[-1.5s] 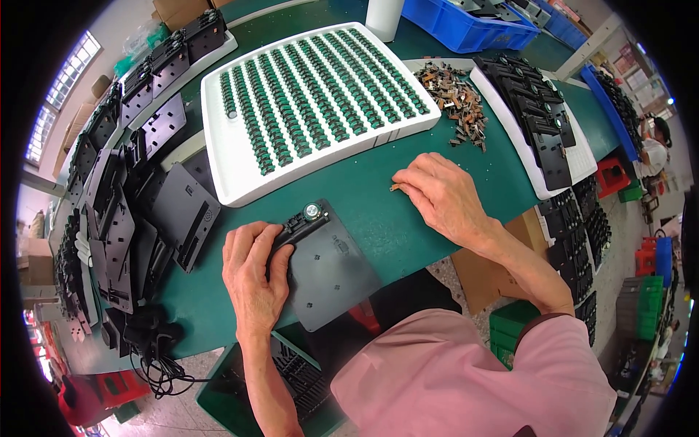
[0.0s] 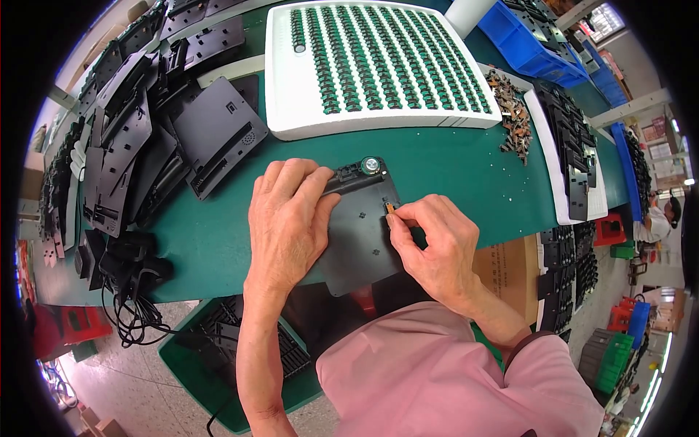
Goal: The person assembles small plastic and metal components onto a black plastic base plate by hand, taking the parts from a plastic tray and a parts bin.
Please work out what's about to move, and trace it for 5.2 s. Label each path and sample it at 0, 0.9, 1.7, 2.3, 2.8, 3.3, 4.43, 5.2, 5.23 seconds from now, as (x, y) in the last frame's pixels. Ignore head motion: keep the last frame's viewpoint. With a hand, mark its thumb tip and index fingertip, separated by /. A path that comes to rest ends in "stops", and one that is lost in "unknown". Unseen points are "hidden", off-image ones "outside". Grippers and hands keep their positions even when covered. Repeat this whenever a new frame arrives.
black plastic base plate with round green component: (355, 227) (361, 227) (360, 227) (362, 228) (362, 228) (361, 227) (357, 224) (446, 201) (464, 198)
small copper and silver metal clip: (390, 208) (389, 206) (390, 208) (390, 208) (391, 207) (389, 208) (385, 206) (474, 187) (493, 185)
left hand: (331, 197)/(325, 174) (330, 196)/(325, 174) (329, 198)/(325, 175) (331, 196)/(325, 173) (330, 198)/(326, 175) (329, 198)/(325, 176) (320, 193)/(315, 172) (277, 180)/(275, 159) (276, 180)/(274, 160)
right hand: (394, 219)/(403, 221) (395, 211)/(399, 203) (399, 215)/(403, 210) (398, 215)/(404, 212) (398, 217)/(403, 210) (397, 216)/(402, 208) (401, 227)/(396, 193) (489, 218)/(485, 170) (504, 215)/(501, 168)

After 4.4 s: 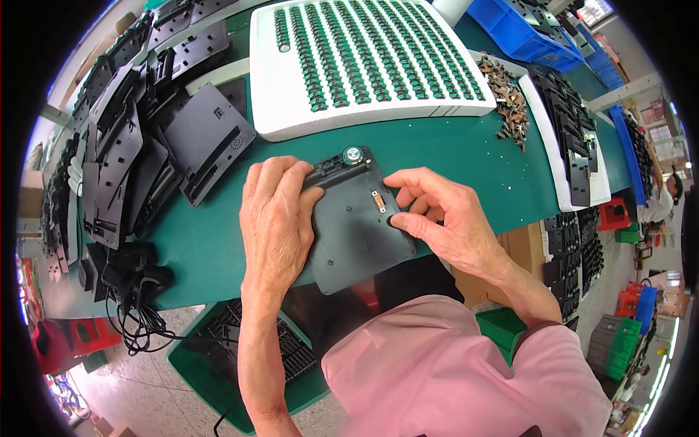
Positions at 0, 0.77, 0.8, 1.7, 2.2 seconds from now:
black plastic base plate with round green component: (352, 221) (441, 193) (459, 189) (588, 162) (578, 157)
small copper and silver metal clip: (379, 201) (469, 177) (489, 174) (601, 168) (592, 161)
left hand: (313, 192)/(306, 171) (269, 182)/(266, 161) (268, 182)/(265, 162) (254, 178)/(246, 167) (256, 181)/(247, 169)
right hand: (396, 222)/(389, 188) (487, 208)/(480, 159) (502, 205)/(497, 156) (601, 178)/(601, 168) (593, 171)/(593, 159)

